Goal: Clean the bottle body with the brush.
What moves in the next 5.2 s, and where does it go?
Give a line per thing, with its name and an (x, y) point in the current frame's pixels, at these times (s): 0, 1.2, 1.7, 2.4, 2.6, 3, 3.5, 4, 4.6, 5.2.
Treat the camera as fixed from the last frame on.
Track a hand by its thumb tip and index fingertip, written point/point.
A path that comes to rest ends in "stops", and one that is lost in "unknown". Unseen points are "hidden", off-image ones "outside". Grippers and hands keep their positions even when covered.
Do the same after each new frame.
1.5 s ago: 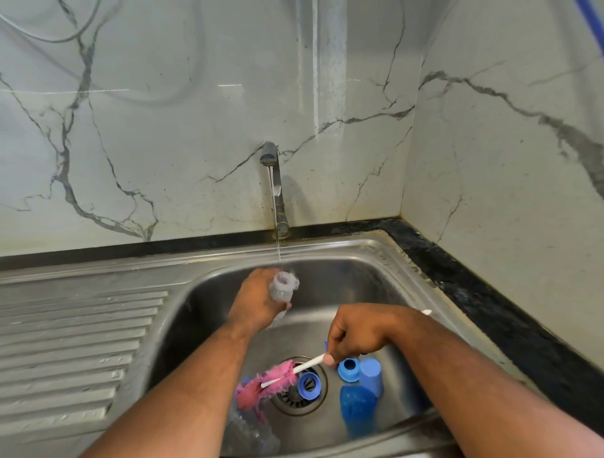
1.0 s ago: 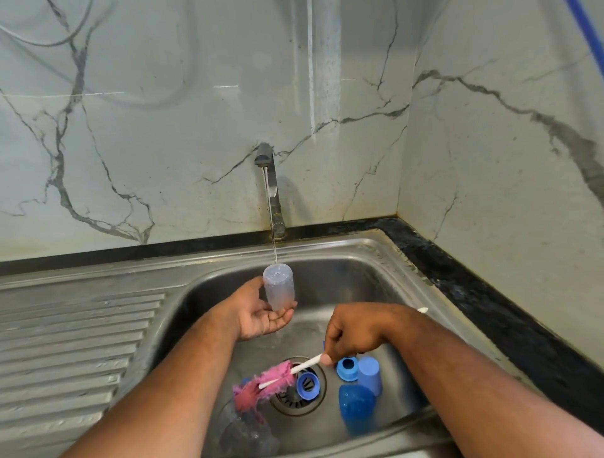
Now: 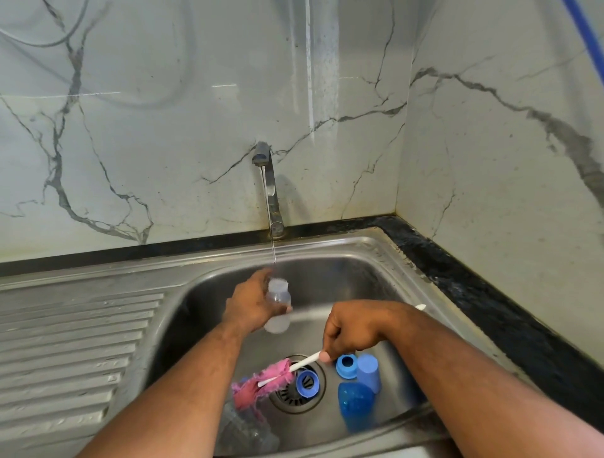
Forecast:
clear plastic baby bottle: (277, 305) (276, 271) (275, 305) (278, 272) (282, 285) (261, 262) (178, 303) outside outside outside
pink sponge bottle brush with white handle: (292, 368) (292, 367) (291, 368) (291, 369) (290, 370) (284, 353) (289, 313) (16, 385) (5, 402) (238, 294)
left hand: (296, 305)/(275, 268) (269, 247)/(275, 243) (289, 307)/(268, 284) (296, 275)/(257, 240) (299, 284)/(258, 241) (278, 264)/(248, 244) (206, 297)/(177, 267) outside outside (125, 348)/(90, 297)
right hand: (320, 359)/(326, 358) (317, 360)/(325, 360) (317, 360)/(326, 362) (315, 360)/(326, 363) (316, 360)/(327, 364) (312, 347)/(321, 347) (316, 314)/(329, 316) (59, 390)/(97, 390) (47, 402)/(76, 403) (271, 300)/(286, 312)

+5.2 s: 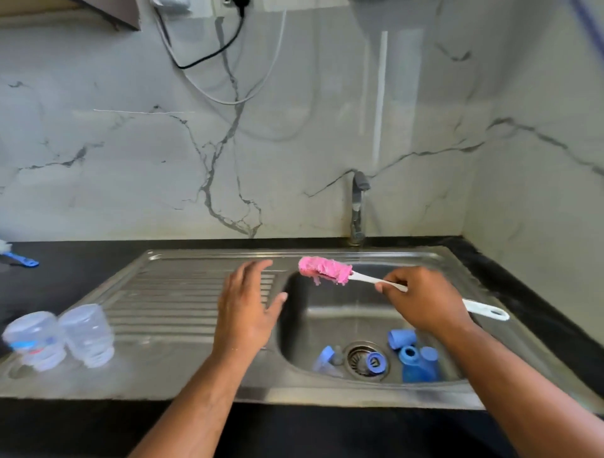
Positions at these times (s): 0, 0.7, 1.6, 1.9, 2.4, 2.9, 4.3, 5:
pink sponge bottle brush with white handle: (353, 276) (382, 301) (395, 307) (402, 299) (404, 292) (410, 254) (397, 274) (398, 277)
clear plastic baby bottle: (327, 369) (327, 369) (333, 374) (356, 304) (363, 275) (367, 263) (367, 279) (367, 280)
left hand: (286, 297)/(270, 264) (359, 289)/(359, 300) (338, 374)/(312, 367) (361, 311)/(351, 289) (369, 284)/(350, 250) (364, 257)/(359, 247) (380, 300)/(379, 272) (380, 298)/(379, 272)
right hand: (377, 283)/(385, 293) (375, 303)/(368, 281) (383, 315)/(380, 302) (394, 304)/(394, 294) (394, 294)/(395, 282) (408, 256)/(401, 237) (379, 276)/(370, 265) (381, 278)/(371, 270)

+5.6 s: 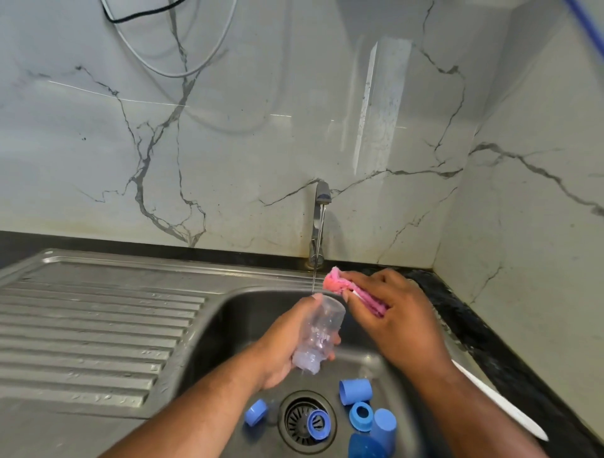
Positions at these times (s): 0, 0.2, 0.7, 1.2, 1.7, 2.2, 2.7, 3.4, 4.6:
pink sponge bottle brush with white handle: (372, 303) (350, 318) (341, 342) (362, 312) (346, 325) (359, 310) (349, 327) (361, 311) (381, 300)
clear plastic baby bottle: (318, 331) (308, 327) (306, 319) (314, 327) (306, 312) (311, 324) (308, 325) (311, 326) (321, 330)
left hand: (324, 300)/(339, 321) (307, 292)/(337, 307) (309, 291)/(339, 313) (317, 294)/(342, 312) (303, 288)/(331, 302) (310, 294)/(338, 309) (307, 288)/(336, 309) (308, 290)/(339, 308) (346, 338)/(338, 311)
right hand: (349, 296)/(344, 272) (326, 315)/(318, 288) (310, 348)/(291, 317) (335, 305)/(329, 280) (318, 324)/(306, 294) (335, 305)/(327, 279) (321, 327)/(310, 307) (335, 308)/(327, 289) (356, 292)/(351, 267)

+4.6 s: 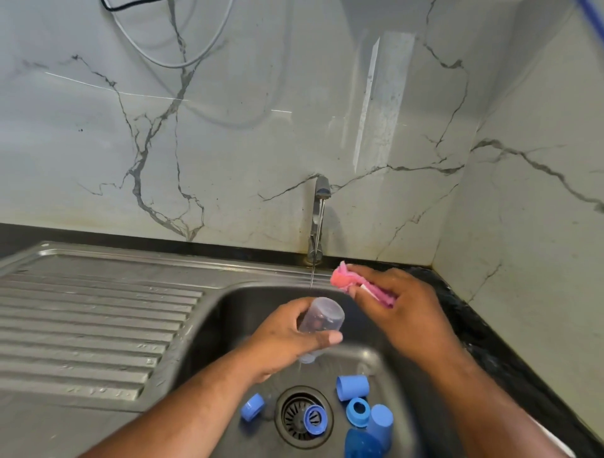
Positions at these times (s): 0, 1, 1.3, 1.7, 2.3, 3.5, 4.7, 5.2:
pink sponge bottle brush with white handle: (380, 296) (365, 309) (365, 311) (360, 307) (335, 327) (351, 322) (362, 307) (370, 301)
clear plastic baby bottle: (319, 326) (322, 321) (322, 321) (303, 325) (281, 312) (301, 314) (307, 291) (310, 290)
left hand: (344, 334)/(336, 307) (340, 340)/(336, 303) (338, 341)/(336, 304) (322, 290)/(324, 304) (287, 279)/(300, 305) (303, 288)/(313, 308) (308, 281)/(315, 281) (301, 272)/(310, 290)
right hand: (355, 288)/(350, 263) (339, 305)/(329, 291) (341, 307)/(331, 290) (337, 304)/(329, 276) (307, 328)/(296, 297) (319, 322)/(310, 295) (337, 306)/(330, 276) (346, 295)/(341, 268)

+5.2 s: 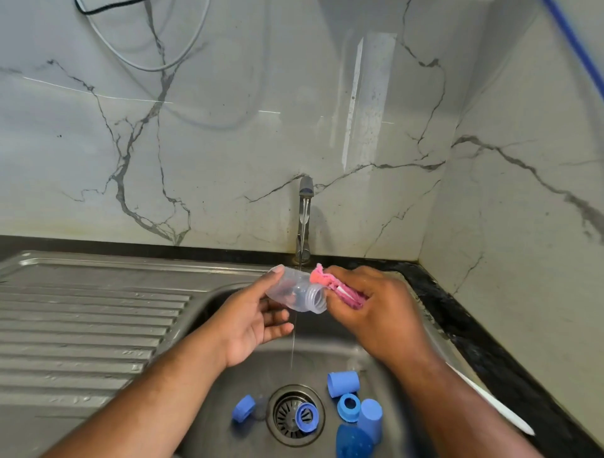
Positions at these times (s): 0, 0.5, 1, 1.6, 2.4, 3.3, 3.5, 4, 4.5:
pink sponge bottle brush with white handle: (353, 297) (347, 304) (316, 310) (315, 312) (327, 312) (347, 292) (372, 266) (337, 304) (339, 305)
clear plastic baby bottle: (295, 289) (285, 287) (274, 312) (285, 329) (264, 297) (275, 260) (268, 268) (268, 275) (275, 282)
left hand: (285, 271)/(296, 289) (280, 265)/(296, 278) (286, 281)/(292, 296) (291, 290)/(299, 310) (266, 265)/(281, 284) (270, 242)/(258, 240) (249, 245)/(261, 251) (248, 251)/(270, 262) (265, 256)/(277, 272)
right hand: (329, 293)/(324, 266) (319, 299)/(312, 274) (292, 323)/(278, 298) (296, 325)/(276, 308) (296, 304)/(286, 280) (320, 281)/(313, 268) (343, 259)/(343, 239) (322, 306)/(304, 266) (317, 307)/(316, 256)

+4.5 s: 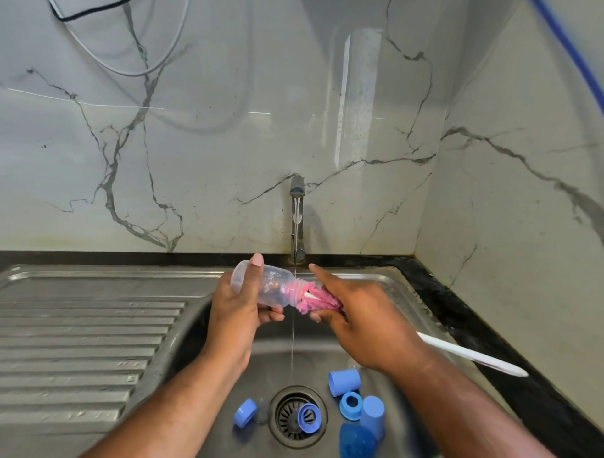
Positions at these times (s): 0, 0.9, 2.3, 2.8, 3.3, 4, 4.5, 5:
pink sponge bottle brush with white handle: (334, 304) (312, 283) (315, 298) (316, 298) (318, 300) (317, 302) (306, 305) (311, 300)
clear plastic baby bottle: (269, 284) (269, 281) (275, 298) (276, 297) (279, 298) (277, 298) (270, 315) (271, 302)
left hand: (257, 258)/(271, 273) (254, 258)/(267, 275) (263, 261)/(271, 275) (282, 285)/(274, 268) (278, 288)/(278, 283) (284, 289)/(279, 284) (272, 287)/(283, 314) (259, 266)/(260, 259)
right hand: (313, 307)/(309, 255) (334, 286)/(344, 289) (329, 299)/(336, 303) (329, 298)/(342, 307) (328, 299)/(344, 312) (325, 300)/(341, 319) (319, 305)/(334, 307) (325, 299)/(342, 313)

